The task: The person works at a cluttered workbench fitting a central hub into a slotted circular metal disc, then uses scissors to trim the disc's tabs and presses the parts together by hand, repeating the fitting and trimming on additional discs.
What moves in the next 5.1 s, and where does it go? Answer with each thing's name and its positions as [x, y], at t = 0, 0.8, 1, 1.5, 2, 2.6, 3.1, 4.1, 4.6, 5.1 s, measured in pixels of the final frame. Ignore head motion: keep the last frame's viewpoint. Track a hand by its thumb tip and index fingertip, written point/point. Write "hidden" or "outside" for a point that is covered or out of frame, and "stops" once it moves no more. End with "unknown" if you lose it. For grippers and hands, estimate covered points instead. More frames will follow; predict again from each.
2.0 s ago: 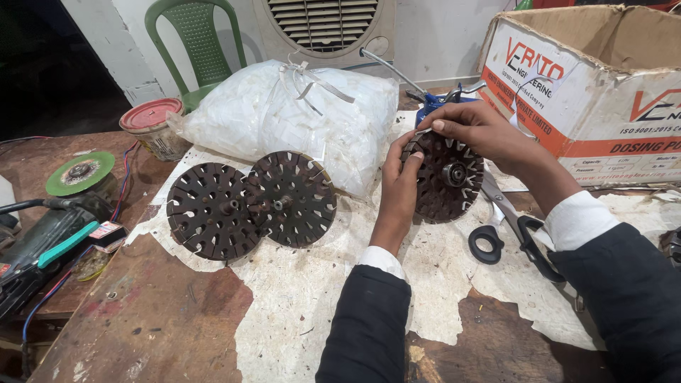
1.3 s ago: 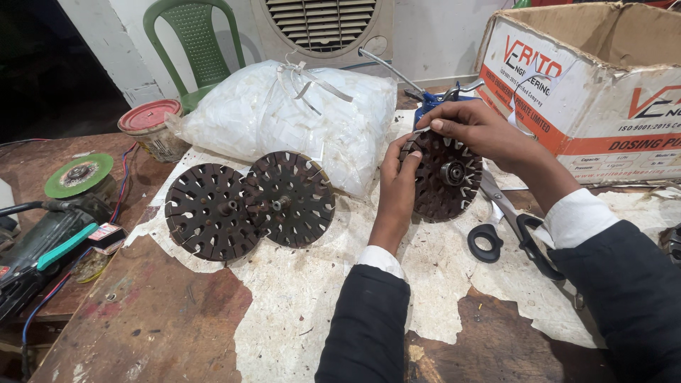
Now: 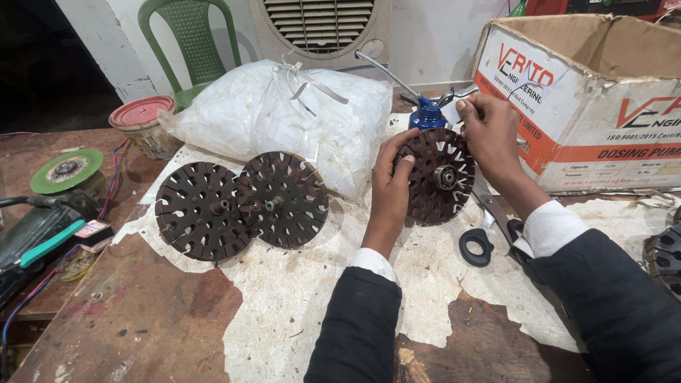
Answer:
small white insulation paper piece: [460, 105] [408, 135] [406, 138] [421, 139] [413, 136] [413, 144] [409, 140] [438, 140] stops
left hand: [411, 159]/[418, 132] [406, 144]/[402, 140] [401, 142]/[401, 143] [408, 146]/[414, 134] [410, 143]/[400, 134] [407, 144]/[406, 142] [403, 144]/[403, 147] [414, 145]/[417, 131] [416, 148]/[419, 133] [407, 154]/[412, 142]
right hand: [455, 97]/[455, 105] [419, 138]/[417, 135] [420, 139]/[416, 137] [430, 131]/[426, 141] [426, 139]/[420, 128] [424, 142]/[420, 140] [421, 143]/[413, 130] [448, 142]/[443, 134] [445, 146]/[443, 137] [448, 146]/[449, 142]

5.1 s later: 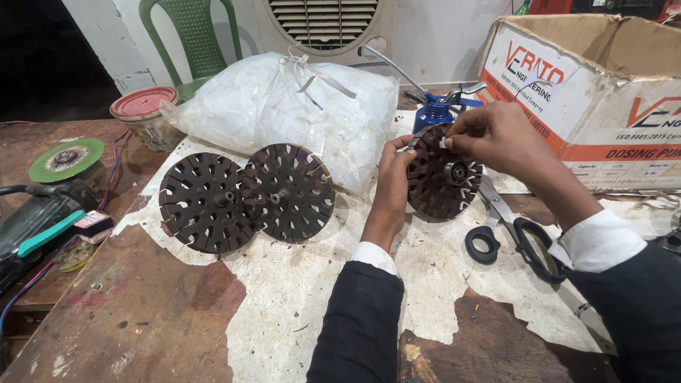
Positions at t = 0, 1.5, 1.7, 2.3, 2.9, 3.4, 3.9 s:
dark slotted metal disc with bearing hub: [443, 173] [437, 175] [439, 174] [437, 175] [431, 176] stops
left hand: [410, 152]/[416, 140] [405, 154]/[412, 140] [406, 153]/[413, 141] [404, 154]/[410, 143] [434, 153]/[415, 141] [431, 153]/[413, 145] [425, 153]/[411, 148]
right hand: [452, 144]/[453, 141] [442, 144]/[443, 132] [444, 143]/[445, 137] [430, 147]/[442, 135] [433, 186]/[429, 132] [432, 187]/[430, 133] [428, 188]/[427, 133]

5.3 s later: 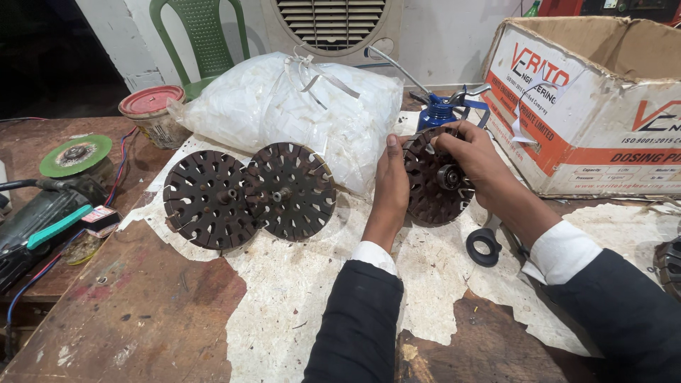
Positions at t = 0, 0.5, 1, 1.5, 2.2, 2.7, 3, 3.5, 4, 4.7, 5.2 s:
left hand: [388, 135]/[414, 142] [389, 135]/[407, 139] [390, 136]/[408, 139] [393, 136]/[411, 141] [393, 138]/[414, 140] [393, 138]/[413, 141] [394, 138]/[416, 147] [394, 137]/[414, 143] [393, 138]/[402, 137] [409, 139]/[419, 151] [421, 158]/[419, 155]
right hand: [435, 140]/[433, 135] [436, 142]/[434, 137] [436, 143]/[434, 139] [438, 140]/[436, 137] [441, 141]/[436, 137] [436, 157]/[432, 135] [436, 154]/[431, 135] [435, 146]/[432, 135] [430, 148]/[431, 133] [433, 150]/[437, 134] [436, 140]/[437, 131]

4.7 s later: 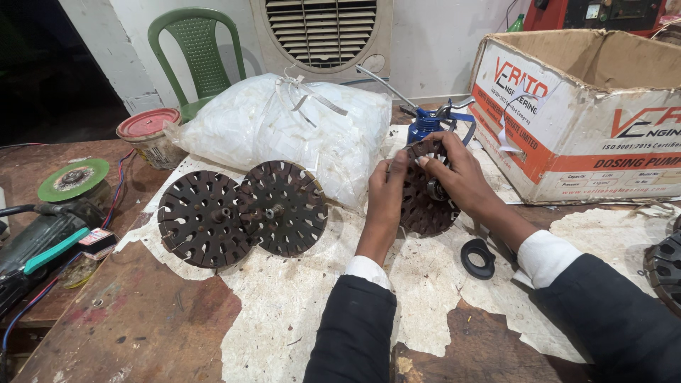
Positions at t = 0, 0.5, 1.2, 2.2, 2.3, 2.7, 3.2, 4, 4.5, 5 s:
left hand: [401, 152]/[412, 163] [414, 169]/[412, 166] [417, 172]/[415, 163] stops

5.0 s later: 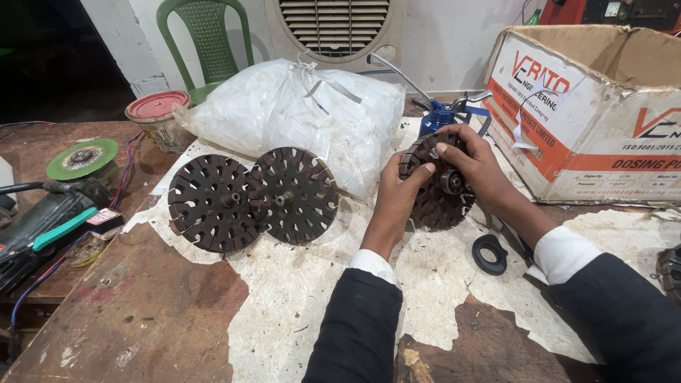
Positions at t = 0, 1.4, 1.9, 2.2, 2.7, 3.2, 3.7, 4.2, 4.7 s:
small white insulation paper piece: hidden [421, 154] [432, 155] [433, 153] [431, 155] [430, 157] [429, 158] [437, 156] [432, 157]
left hand: [431, 165]/[424, 150] [424, 161]/[431, 150] [406, 152]/[420, 151] [415, 159]/[419, 154] stops
right hand: [439, 148]/[435, 137] [427, 157]/[439, 147] [438, 162]/[438, 149] [436, 159]/[439, 149] [430, 163]/[438, 154] [429, 162]/[437, 153] [429, 162]/[438, 153] [436, 157]/[449, 153] [431, 161]/[442, 154]

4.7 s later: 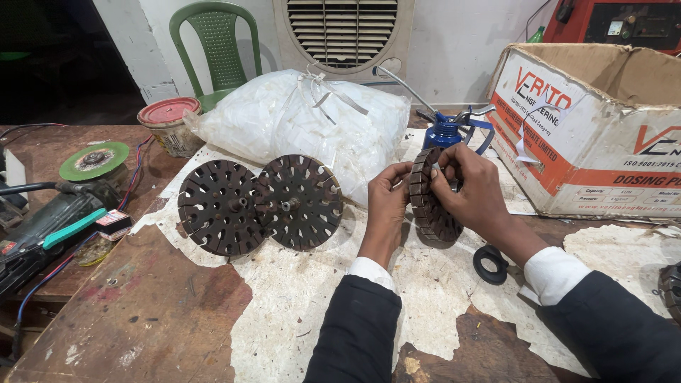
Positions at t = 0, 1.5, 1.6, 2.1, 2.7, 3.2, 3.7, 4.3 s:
small white insulation paper piece: [435, 168] [432, 168] [434, 168] [441, 158] [433, 155] [416, 160] [416, 155] [421, 155]
left hand: [419, 172]/[419, 165] [404, 164]/[423, 170] [404, 164]/[422, 171] [396, 155]/[411, 164] [424, 160]/[429, 148] [401, 166]/[414, 151] [413, 157]/[414, 144] [421, 158]/[424, 151]
right hand: [434, 172]/[445, 166] [429, 173]/[440, 159] [430, 174]/[439, 162] [444, 162]/[452, 158] [437, 164]/[440, 151] [419, 176]/[422, 151] [421, 172]/[425, 149] [432, 159]/[430, 152]

